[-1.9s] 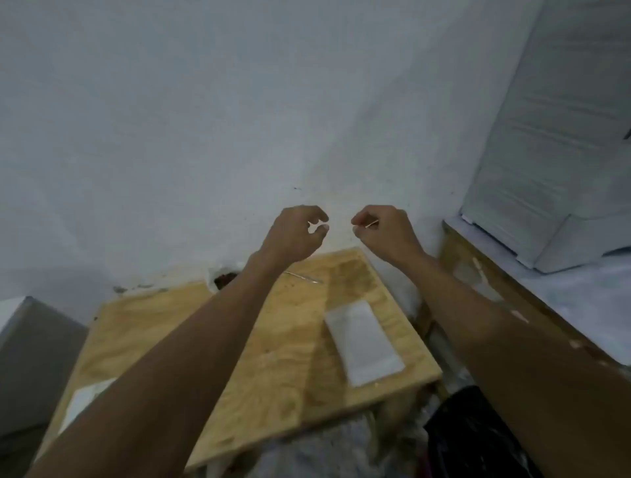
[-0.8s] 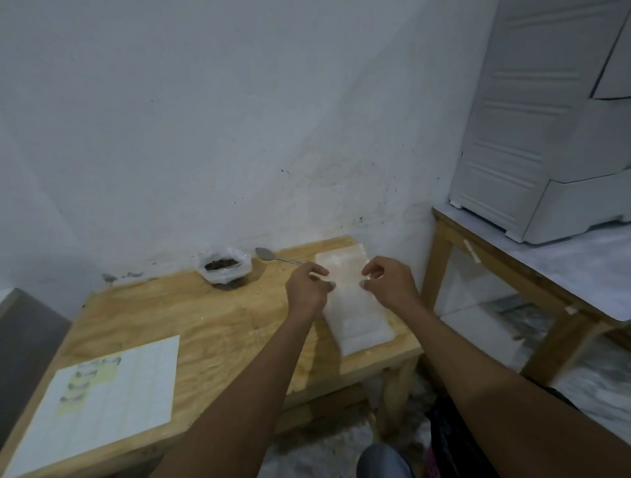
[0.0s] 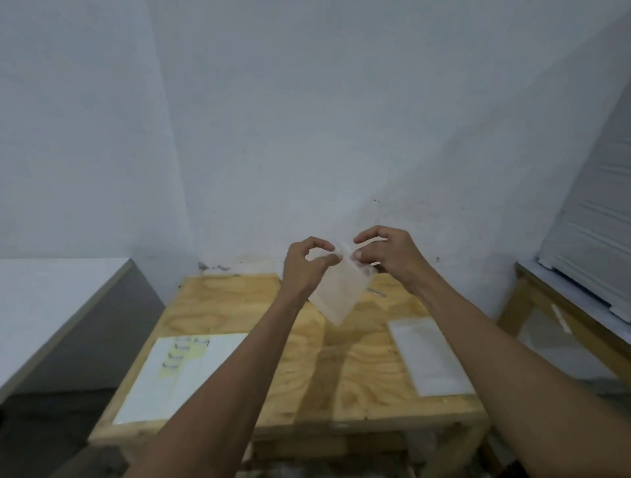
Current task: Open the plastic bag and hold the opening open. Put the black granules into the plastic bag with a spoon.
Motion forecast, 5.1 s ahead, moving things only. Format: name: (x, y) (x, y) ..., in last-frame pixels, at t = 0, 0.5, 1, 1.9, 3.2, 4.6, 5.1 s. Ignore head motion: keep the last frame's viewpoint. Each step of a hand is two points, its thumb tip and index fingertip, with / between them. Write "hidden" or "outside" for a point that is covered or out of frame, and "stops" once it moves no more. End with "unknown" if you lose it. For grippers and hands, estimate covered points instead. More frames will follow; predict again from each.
translucent plastic zip bag: (341, 285) (324, 282) (325, 282) (321, 272) (298, 271) (283, 280) (292, 275)
metal spoon: (376, 292) (376, 292) (376, 292) (376, 292) (376, 292) (342, 261) (317, 271)
left hand: (339, 256)/(334, 253) (320, 253)/(314, 258) (317, 261)/(317, 257) (309, 262)/(314, 249) (325, 279)/(295, 240) (304, 288)/(278, 261) (311, 288)/(288, 262)
right hand: (360, 257)/(358, 248) (328, 260)/(334, 252) (327, 260)/(322, 253) (333, 257)/(319, 244) (334, 247)/(331, 246) (348, 267)/(345, 263) (332, 273)/(324, 269)

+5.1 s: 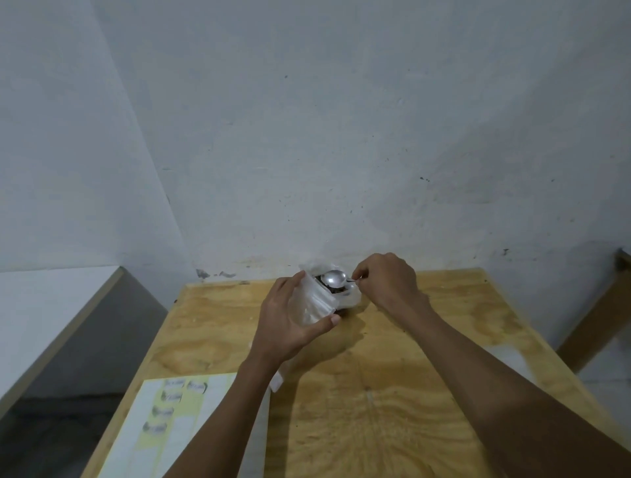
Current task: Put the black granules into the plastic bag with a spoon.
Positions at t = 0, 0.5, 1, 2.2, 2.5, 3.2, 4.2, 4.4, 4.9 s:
metal spoon: (345, 280) (342, 294) (341, 279) (344, 288) (344, 283) (346, 270) (354, 273) (352, 282) (350, 281)
left hand: (339, 315)/(306, 273) (340, 315)/(307, 273) (333, 317)/(296, 274) (340, 302)/(307, 259) (341, 299)/(308, 259) (335, 307)/(298, 260) (337, 309)/(296, 261) (339, 311)/(304, 263) (343, 300)/(311, 261)
right hand: (365, 281)/(353, 276) (348, 292)/(341, 295) (354, 276)/(348, 278) (354, 285)/(349, 285) (345, 293)/(344, 293) (362, 273)/(357, 275) (373, 276)/(364, 275) (370, 283)/(359, 283) (347, 298)/(345, 298)

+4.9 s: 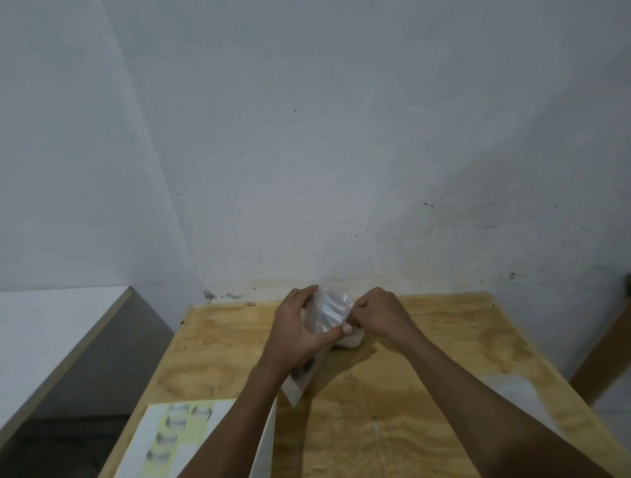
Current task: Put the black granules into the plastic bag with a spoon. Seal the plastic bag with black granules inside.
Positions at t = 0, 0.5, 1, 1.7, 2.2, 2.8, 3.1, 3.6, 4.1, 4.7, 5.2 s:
translucent plastic zip bag: (318, 321) (311, 331) (319, 331) (316, 332) (303, 330) (313, 329) (311, 330) (303, 321) (327, 353) (360, 446) (366, 465)
metal spoon: (356, 306) (353, 304) (357, 308) (359, 309) (366, 302) (376, 317) (379, 306) (367, 340) stops
left hand: (349, 325)/(317, 284) (341, 336)/(309, 291) (347, 329)/(308, 286) (344, 330)/(304, 282) (334, 317)/(294, 279) (336, 302)/(297, 266) (334, 302)/(296, 266) (328, 299)/(282, 263) (322, 275)/(286, 236) (325, 240)/(318, 232) (330, 257)/(325, 249)
right hand: (353, 322)/(350, 322) (367, 307)/(367, 304) (370, 305)/(363, 306) (376, 311)/(370, 309) (378, 306)/(372, 307) (393, 324)/(383, 323) (385, 311)/(383, 311) (341, 292)/(336, 292) (347, 255)/(346, 248) (347, 242)/(347, 236) (342, 248)/(342, 241)

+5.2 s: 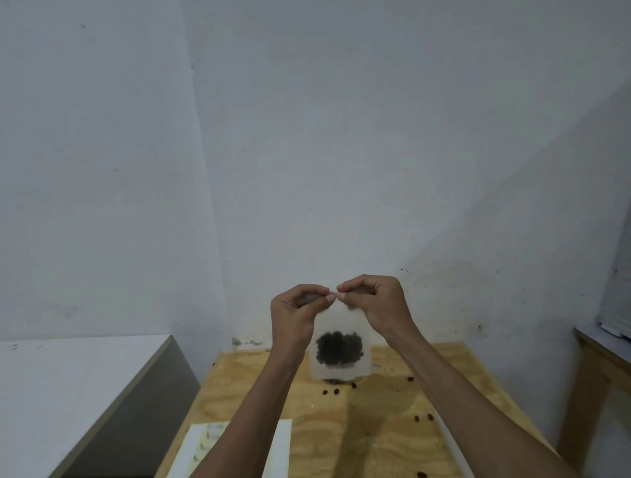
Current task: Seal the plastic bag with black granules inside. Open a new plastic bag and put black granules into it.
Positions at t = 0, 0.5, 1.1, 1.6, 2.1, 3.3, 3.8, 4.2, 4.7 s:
translucent plastic zip bag: (339, 337) (333, 339) (340, 405) (340, 456) stops
translucent plastic zip bag: (452, 443) (452, 443) (452, 443) (452, 443) (452, 443) (474, 416) (401, 379) (346, 363) (339, 363)
left hand: (332, 299)/(329, 294) (324, 306)/(325, 295) (319, 371)/(329, 359) (327, 414)/(323, 404) (444, 413)/(433, 412) (454, 390)/(442, 394) (377, 321)/(364, 332) (328, 348)/(329, 327) (338, 340)/(330, 333)
right hand: (339, 293)/(339, 289) (348, 305)/(347, 294) (352, 366)/(349, 356) (346, 429)/(345, 406) (486, 408)/(483, 405) (484, 394)/(492, 370) (404, 354)/(412, 356) (338, 349)/(347, 348) (341, 351)/(347, 333)

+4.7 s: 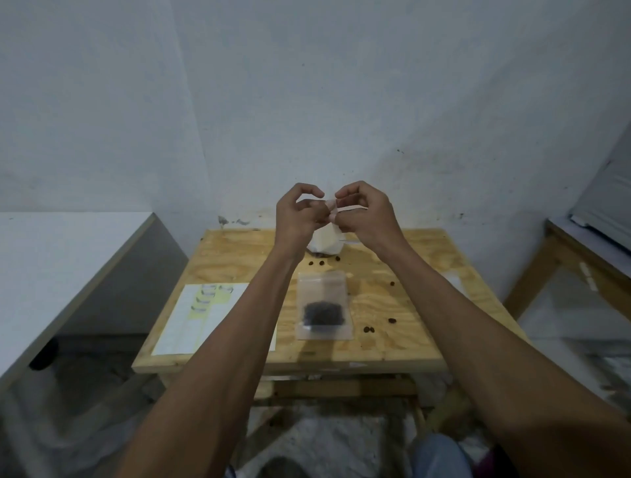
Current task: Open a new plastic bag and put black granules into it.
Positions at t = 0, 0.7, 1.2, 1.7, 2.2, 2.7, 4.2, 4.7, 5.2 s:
translucent plastic zip bag: (329, 227) (328, 229) (331, 239) (332, 238) (322, 219) (317, 226) (304, 238) (310, 237) (311, 237)
metal spoon: (351, 241) hidden hidden hidden hidden hidden (329, 234) (333, 237) (338, 238)
left hand: (329, 207)/(321, 200) (322, 214)/(326, 209) (319, 222)/(324, 211) (320, 228)/(324, 219) (343, 234)/(328, 196) (345, 236)/(314, 190) (323, 247)/(299, 219) (332, 244)/(311, 219) (332, 247)/(311, 220)
right hand: (332, 217)/(339, 201) (334, 219)/(331, 211) (332, 220)/(327, 211) (346, 220)/(337, 214) (339, 211)/(331, 198) (341, 213)/(329, 205) (348, 230)/(339, 227) (344, 235)/(338, 232) (344, 236)/(344, 239)

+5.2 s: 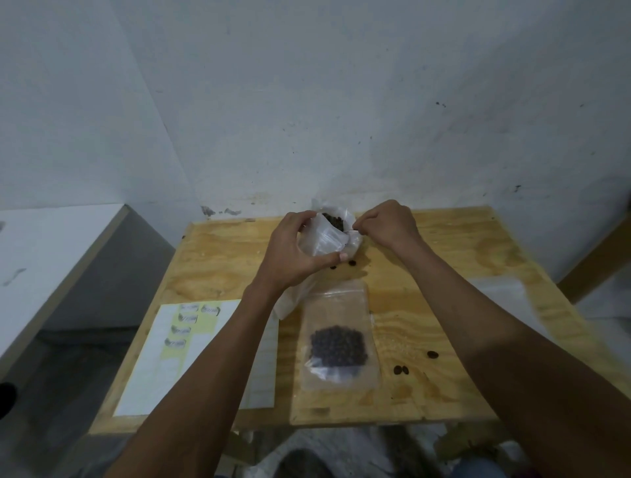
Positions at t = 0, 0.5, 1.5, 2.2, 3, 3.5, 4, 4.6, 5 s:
metal spoon: (353, 230) (355, 208) (353, 217) (352, 224) (343, 217) (349, 216) (352, 219) (357, 222) (360, 201)
left hand: (347, 254)/(317, 212) (343, 258)/(303, 214) (348, 246)/(311, 210) (340, 245)/(304, 209) (347, 250)/(300, 210) (333, 235)/(293, 202) (348, 229)/(315, 201) (343, 222)/(312, 198) (339, 224)/(297, 191)
right hand: (361, 229)/(361, 232) (381, 209)/(382, 207) (377, 219)/(366, 216) (366, 225)/(366, 227) (372, 208)/(355, 207) (377, 220)/(364, 216) (356, 221)/(352, 229) (367, 223)/(369, 233) (380, 203)/(388, 211)

